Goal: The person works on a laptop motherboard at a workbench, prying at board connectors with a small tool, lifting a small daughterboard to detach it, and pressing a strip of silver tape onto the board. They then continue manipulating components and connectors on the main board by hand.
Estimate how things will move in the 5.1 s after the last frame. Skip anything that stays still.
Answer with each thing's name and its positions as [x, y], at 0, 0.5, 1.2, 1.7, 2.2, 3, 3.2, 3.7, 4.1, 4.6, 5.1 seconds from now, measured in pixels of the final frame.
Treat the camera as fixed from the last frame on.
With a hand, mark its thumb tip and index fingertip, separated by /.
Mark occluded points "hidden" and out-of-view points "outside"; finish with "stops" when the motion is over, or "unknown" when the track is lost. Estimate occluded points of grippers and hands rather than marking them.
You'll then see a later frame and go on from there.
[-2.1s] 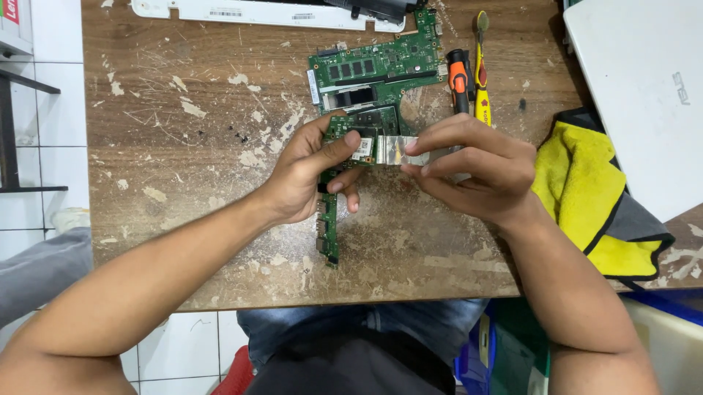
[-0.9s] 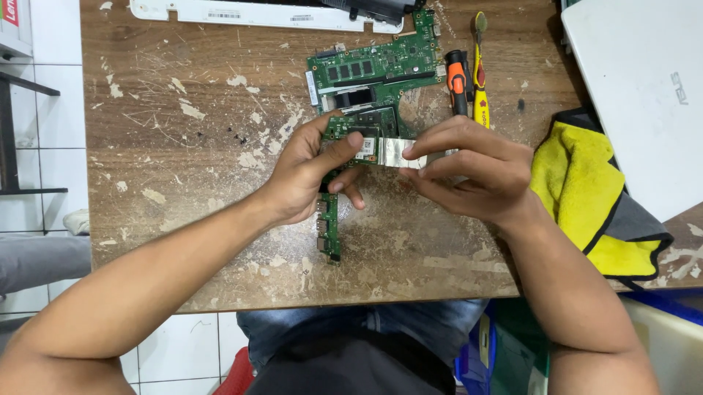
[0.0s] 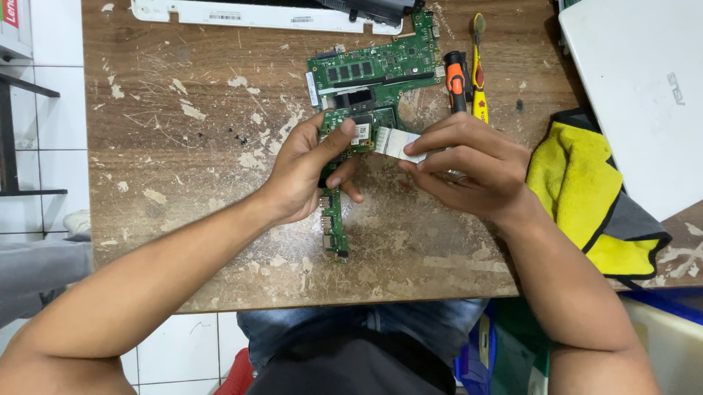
silver ribbon cable with blue tip: [405, 146] [406, 144] [406, 147] [408, 143] [410, 144] [410, 151] [409, 153] [412, 153] [411, 156] [412, 157] [419, 154]
left hand: [352, 134]/[358, 121] [362, 146]/[362, 121] [364, 142]/[360, 126] [363, 144]/[363, 128] [367, 145]/[372, 130] [365, 148]/[370, 138] [362, 145]/[372, 138] [375, 149]/[377, 138] [375, 148]/[375, 140] [372, 151]/[371, 143] [364, 148]/[368, 140]
right hand: [400, 164]/[419, 167] [400, 162]/[420, 165] [404, 159]/[413, 174] [403, 152]/[411, 156] [401, 151]/[410, 155] [401, 160]/[410, 166] [400, 163]/[407, 169] [400, 162]/[407, 171] [400, 165]/[410, 173] [405, 162]/[413, 173] [411, 157]/[423, 169]

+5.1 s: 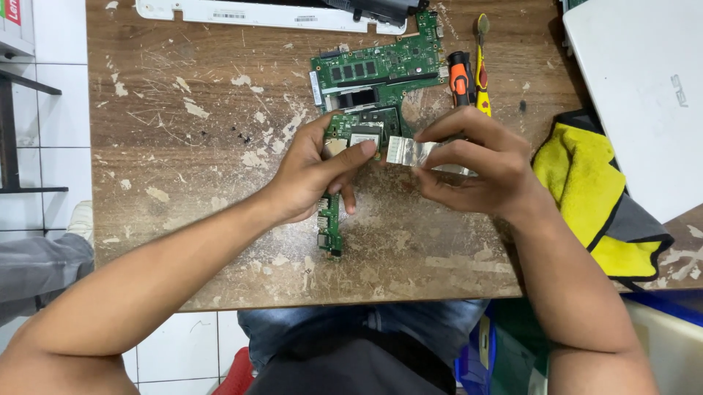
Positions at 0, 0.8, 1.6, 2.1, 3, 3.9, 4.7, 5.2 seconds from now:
silver ribbon cable with blue tip: [422, 155] [414, 162] [413, 160] [421, 140] [418, 158] stops
left hand: [368, 148]/[371, 140] [371, 154]/[370, 145] [366, 148]/[369, 135] [364, 134]/[365, 128] [368, 158]/[365, 143] [371, 158]/[365, 151] [368, 149]/[366, 140] [371, 157]/[367, 148]
right hand: [414, 157]/[426, 169] [405, 165]/[415, 175] [407, 163]/[418, 173] [423, 138]/[428, 138] [405, 152]/[409, 146] [400, 161]/[400, 151] [407, 154]/[407, 144] [404, 158]/[403, 150]

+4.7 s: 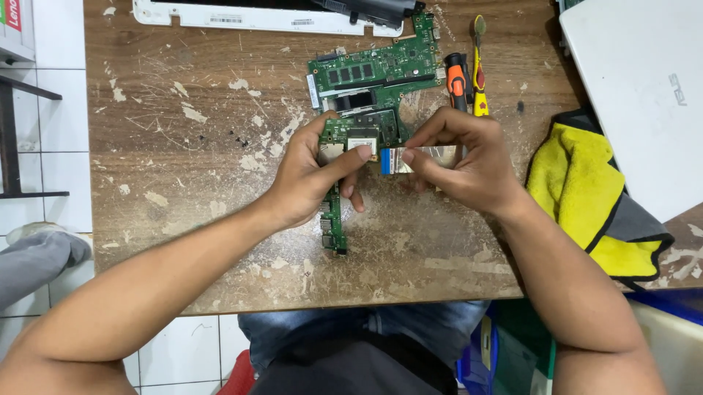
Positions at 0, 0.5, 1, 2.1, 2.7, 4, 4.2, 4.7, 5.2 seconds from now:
right hand: [405, 155]/[404, 146] [401, 159]/[400, 151] [396, 164]/[396, 157] [404, 155]/[404, 147] [396, 162]/[397, 154] [405, 145]/[417, 140] [398, 146]/[410, 143] [389, 151]/[402, 149] [400, 150]/[409, 147]

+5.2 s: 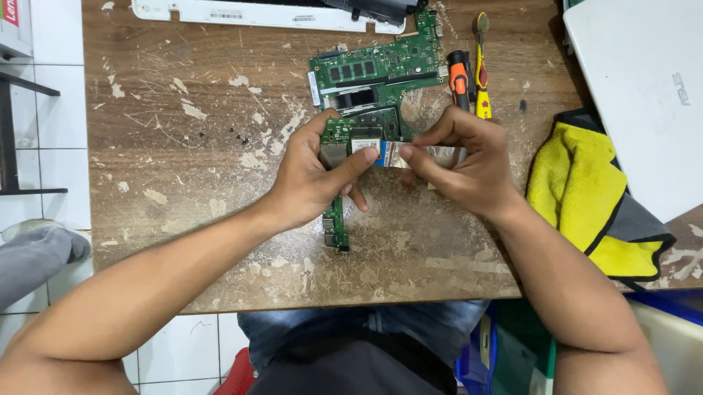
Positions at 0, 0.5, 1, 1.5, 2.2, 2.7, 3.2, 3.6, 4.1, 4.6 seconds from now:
small L-shaped green daughterboard: [336, 165] [333, 157] [337, 161] [337, 160] [337, 163] [337, 163] [335, 162] [330, 151] [326, 147] [327, 143]
silver ribbon cable with blue tip: [417, 156] [433, 144] [428, 142] [420, 148] [416, 157] [445, 131] [421, 152] [417, 154] [400, 160] [395, 162]
left hand: [369, 158]/[362, 152] [362, 144]/[353, 141] [368, 148]/[364, 140] [369, 150]/[365, 141] [368, 157]/[360, 150] [367, 157]/[361, 151] [367, 151]/[364, 142] [349, 133]/[350, 123] [338, 139]/[340, 112] [343, 132]/[341, 114]
right hand: [402, 149]/[411, 146] [420, 130]/[435, 126] [415, 132]/[430, 127] [403, 143]/[417, 141] [399, 152]/[411, 152] [432, 126]/[451, 123] [409, 143]/[421, 138] [402, 150]/[406, 147] [402, 161]/[388, 153] [388, 179]/[383, 175]

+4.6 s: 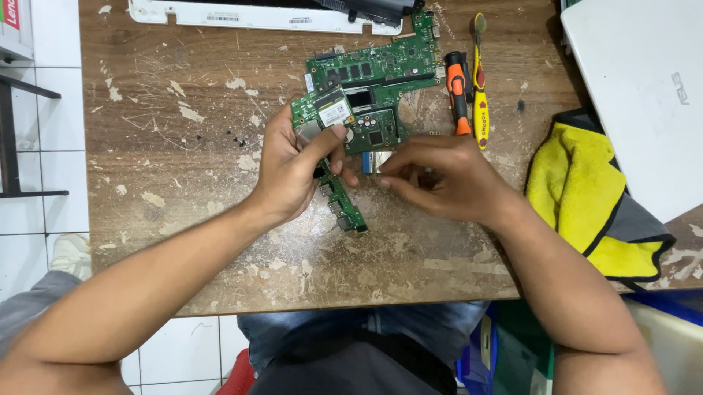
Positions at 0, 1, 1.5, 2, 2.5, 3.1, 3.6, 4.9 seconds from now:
small L-shaped green daughterboard: [324, 145] [321, 129] [342, 141] [348, 138] [384, 120] [365, 130] [346, 113] [636, 47]
left hand: [340, 134]/[338, 116] [316, 103]/[299, 89] [341, 120]/[324, 102] [353, 136]/[343, 110] [368, 163]/[371, 130] [358, 144]/[355, 126] [331, 115]/[322, 97] [368, 178]/[385, 133]
right hand: [386, 181]/[381, 177] [412, 158]/[408, 144] [384, 168]/[395, 136] [393, 166]/[391, 139] [419, 147]/[428, 122] [394, 168]/[400, 138] [399, 150]/[410, 118] [630, 104]/[648, 44]

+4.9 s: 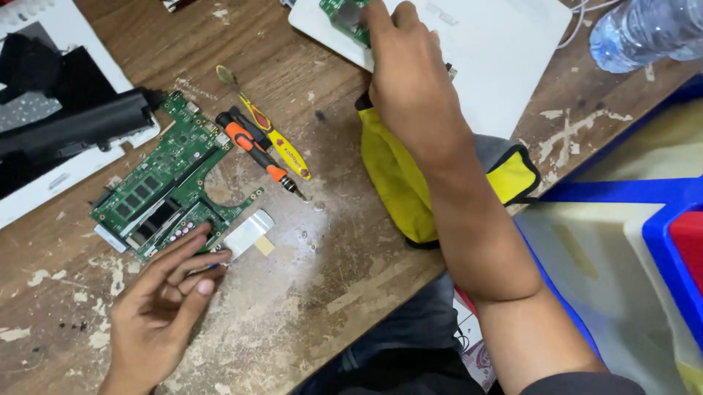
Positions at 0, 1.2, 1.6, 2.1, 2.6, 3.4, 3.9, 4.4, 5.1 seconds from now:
small L-shaped green daughterboard: [360, 24] [391, 39] stops
large green laptop motherboard: [170, 189] [170, 189] [170, 189] [174, 203] [178, 210] [184, 221] stops
black tweezers: [252, 129] [252, 129] [252, 129] [239, 125] [254, 130] [261, 130] [240, 178] [236, 208] [246, 229]
left hand: [212, 290]/[201, 239] [219, 285]/[205, 252] [215, 285]/[201, 258] [209, 285]/[201, 261] [197, 273]/[197, 265] [190, 271]/[189, 259] [177, 275]/[188, 256] [178, 275]/[187, 256] [178, 269]/[179, 259]
right hand: [397, 70]/[366, 17] [264, 165]/[263, 143] [262, 168]/[281, 162] [258, 149]/[237, 132] [268, 150]/[250, 114] [266, 135]/[270, 130] [246, 182]/[242, 175] [239, 213]/[221, 214] [235, 240]/[224, 238]

